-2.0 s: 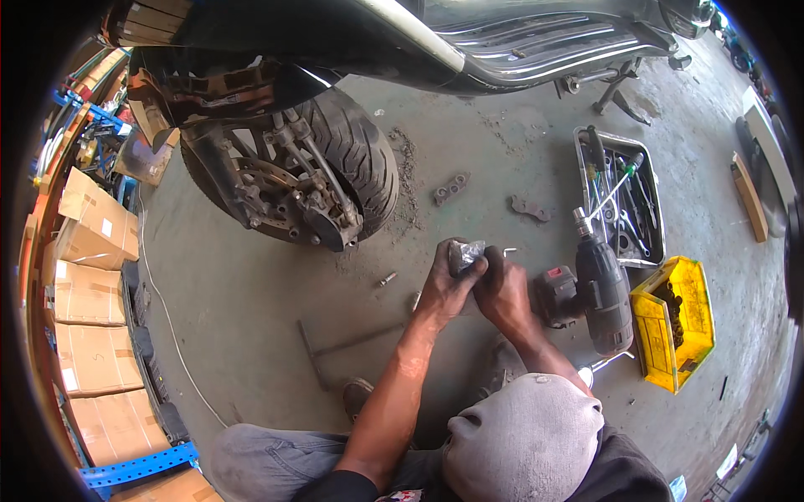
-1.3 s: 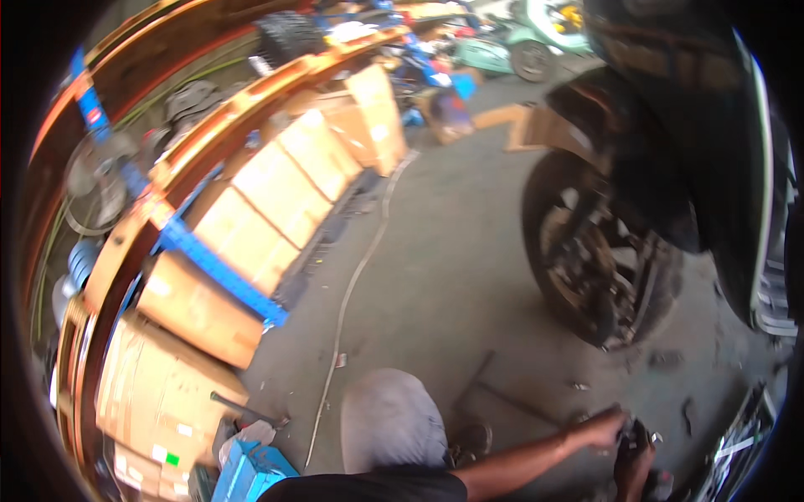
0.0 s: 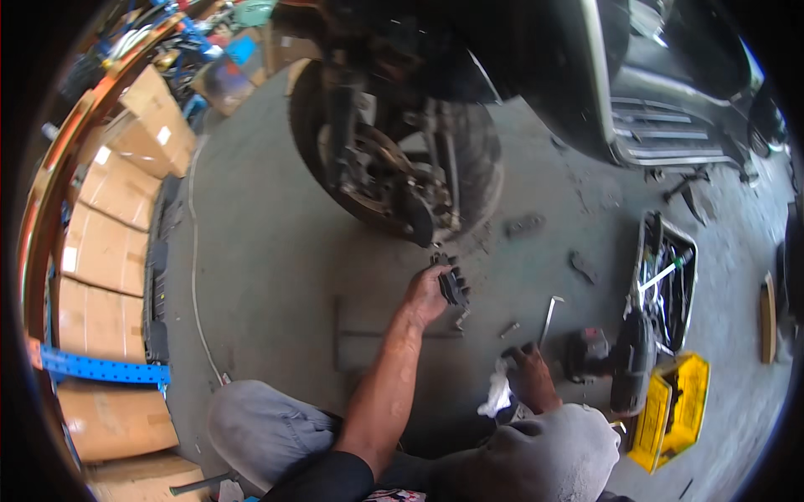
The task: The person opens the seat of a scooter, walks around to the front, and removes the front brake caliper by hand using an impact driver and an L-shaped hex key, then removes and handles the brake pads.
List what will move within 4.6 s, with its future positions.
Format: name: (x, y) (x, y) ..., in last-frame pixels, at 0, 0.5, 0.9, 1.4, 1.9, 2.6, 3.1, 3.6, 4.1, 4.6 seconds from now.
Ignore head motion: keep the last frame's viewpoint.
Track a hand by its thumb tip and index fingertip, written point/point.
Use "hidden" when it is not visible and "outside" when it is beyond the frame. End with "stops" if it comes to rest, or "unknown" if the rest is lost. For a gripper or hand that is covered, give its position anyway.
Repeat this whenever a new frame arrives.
brake caliper: (412, 208) (412, 208) (412, 208) (419, 217) (518, 274) (639, 298) (610, 282) (571, 265) stops
silver-backed brake pad: (451, 286) (491, 308) (510, 316) (511, 272) (571, 248) (608, 314) (559, 286) (543, 268) (539, 268) (533, 273)
black-backed brake pad: (445, 274) (505, 301) (520, 317) stops
left hand: (447, 265)/(454, 263) (505, 296)/(508, 294) (517, 316)/(518, 307) (368, 220)/(396, 204) (477, 249)/(495, 229) (456, 246)/(496, 198) (489, 228)/(530, 195) (481, 228)/(510, 200) (481, 228)/(513, 201) (537, 269)/(525, 214)
right hand: (510, 371)/(507, 354) (511, 321)/(514, 306) (517, 307)/(523, 296) (518, 285)/(522, 272) (578, 266)/(580, 249) (636, 348)/(627, 332) (573, 310)/(598, 295) (569, 309)/(579, 291) (559, 301)/(573, 284) (554, 305)/(572, 297)

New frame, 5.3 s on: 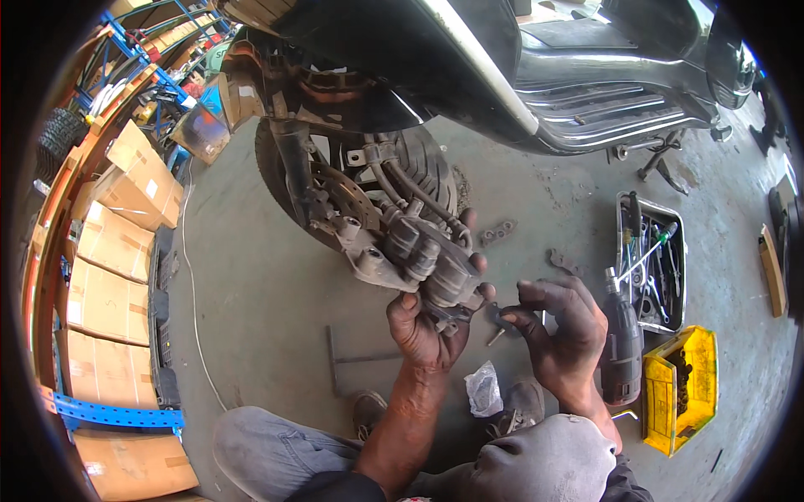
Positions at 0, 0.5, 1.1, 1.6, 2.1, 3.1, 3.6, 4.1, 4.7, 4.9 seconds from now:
brake caliper: (421, 257) (373, 254) (357, 264) (365, 256) (372, 262) (377, 270) (382, 272) (400, 258) (441, 275) (460, 266)
silver-backed brake pad: (442, 314) (386, 297) (366, 312) hidden hidden hidden hidden hidden (440, 305) (450, 283)
black-backed brake pad: (498, 316) (498, 316) (498, 316) (498, 316) (498, 316) (498, 316) (498, 316) (498, 316) (505, 329) (520, 338)
brake pad retaining pin: (495, 338) (495, 338) (495, 338) (438, 268) (433, 285) (440, 294) (443, 297) hidden hidden hidden
left hand: (401, 298)/(422, 218) (335, 276)/(372, 206) (318, 288)/(361, 219) (335, 289)/(371, 216) (350, 298)/(380, 220) (359, 308)/(392, 230) (359, 307)/(389, 229) (401, 287)/(386, 217) (427, 290)/(435, 228) (457, 276)/(441, 224)
right hand: (506, 316)/(522, 287) (541, 312)/(538, 299) (506, 341)/(498, 331) (489, 258)/(464, 249) (453, 269)/(457, 261) (430, 332)/(452, 273) (434, 330)/(457, 279) (493, 292)/(505, 255) (505, 339)/(510, 339) (534, 347)/(530, 333)

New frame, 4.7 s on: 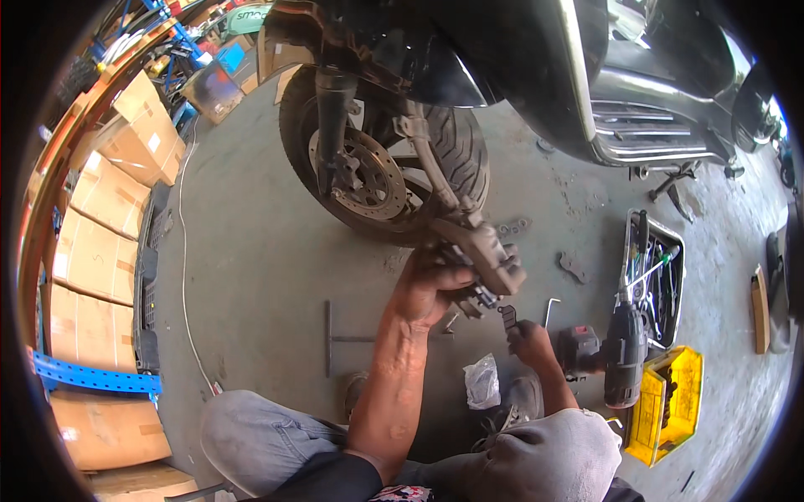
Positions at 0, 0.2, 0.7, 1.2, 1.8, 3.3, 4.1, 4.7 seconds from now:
brake caliper: (477, 261) (491, 254) (499, 253) (497, 253) (497, 263) stops
silver-backed brake pad: (472, 291) (479, 270) (492, 267) (488, 270) (483, 273) (496, 274) (490, 276) (490, 277)
black-backed brake pad: (510, 324) (544, 332) (592, 258) hidden hidden hidden (565, 289) (596, 260)
left hand: (465, 275)/(472, 214) (490, 264)/(474, 211) (470, 245)/(482, 216) (464, 227)/(479, 217) (443, 216)/(484, 216) (453, 205)/(473, 210) stops
right hand: (507, 335)/(511, 335) (548, 343)/(543, 329) (562, 265)/(589, 217) (496, 265)/(536, 247) (508, 309)/(533, 253) (650, 261)/(622, 240) (597, 300)/(610, 278) (656, 270)/(659, 231)

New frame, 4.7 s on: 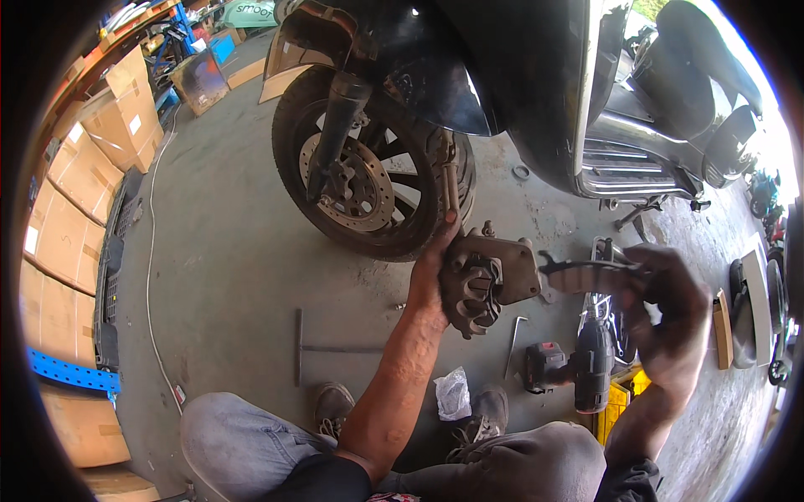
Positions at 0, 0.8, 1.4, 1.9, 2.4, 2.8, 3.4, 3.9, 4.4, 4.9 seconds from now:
brake caliper: (487, 279) (479, 288) (481, 282) (496, 279) (503, 275) (504, 272) (499, 278) (505, 272) (496, 276) (478, 271)
black-backed brake pad: (588, 276) (491, 253) (488, 265) (508, 270) (498, 283) (490, 293) (484, 300) (493, 290) (480, 305) (479, 321)
brake pad retaining pin: hidden hidden hidden hidden hidden hidden hidden hidden (537, 323) (497, 309)
left hand: (452, 219)/(470, 227) (444, 219)/(486, 241) (440, 213)/(506, 248) (491, 281)/(502, 247) (469, 278)/(488, 234) (454, 266)/(492, 230) (487, 293)/(466, 238) (509, 310)/(493, 242) (491, 310)/(497, 252) (476, 309)/(471, 246)
right hand: (633, 288)/(637, 256) (548, 282)/(551, 285) (544, 322)/(532, 303) (539, 296)/(552, 258) (527, 313)/(534, 293) (535, 340)/(518, 314) (527, 345)/(527, 329) (528, 336)/(543, 318) (512, 345)/(546, 278) (502, 330)/(526, 275)

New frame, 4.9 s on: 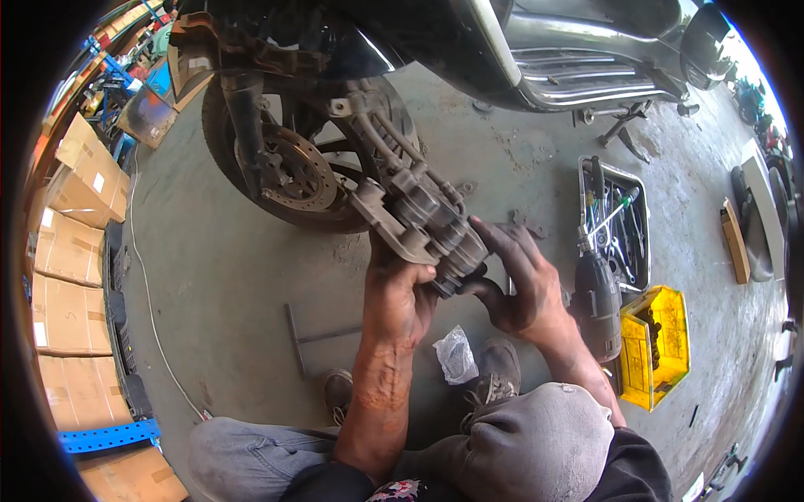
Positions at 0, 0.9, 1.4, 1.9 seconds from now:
brake caliper: (425, 226) (309, 227) (326, 231) (322, 225)
black-backed brake pad: (440, 282) (322, 283) (335, 282) (332, 280)
brake pad retaining pin: (451, 267) (373, 253) (384, 262) (379, 262)
L-shaped hex key: hidden (507, 278) (410, 265) (316, 264)
left hand: (429, 271)/(413, 199) (283, 265)/(304, 202) (298, 262)/(330, 199) (291, 251)/(322, 192)
right hand: (469, 287)/(478, 220) (503, 306)/(511, 306) (527, 224)/(523, 212) (523, 184)/(522, 162)

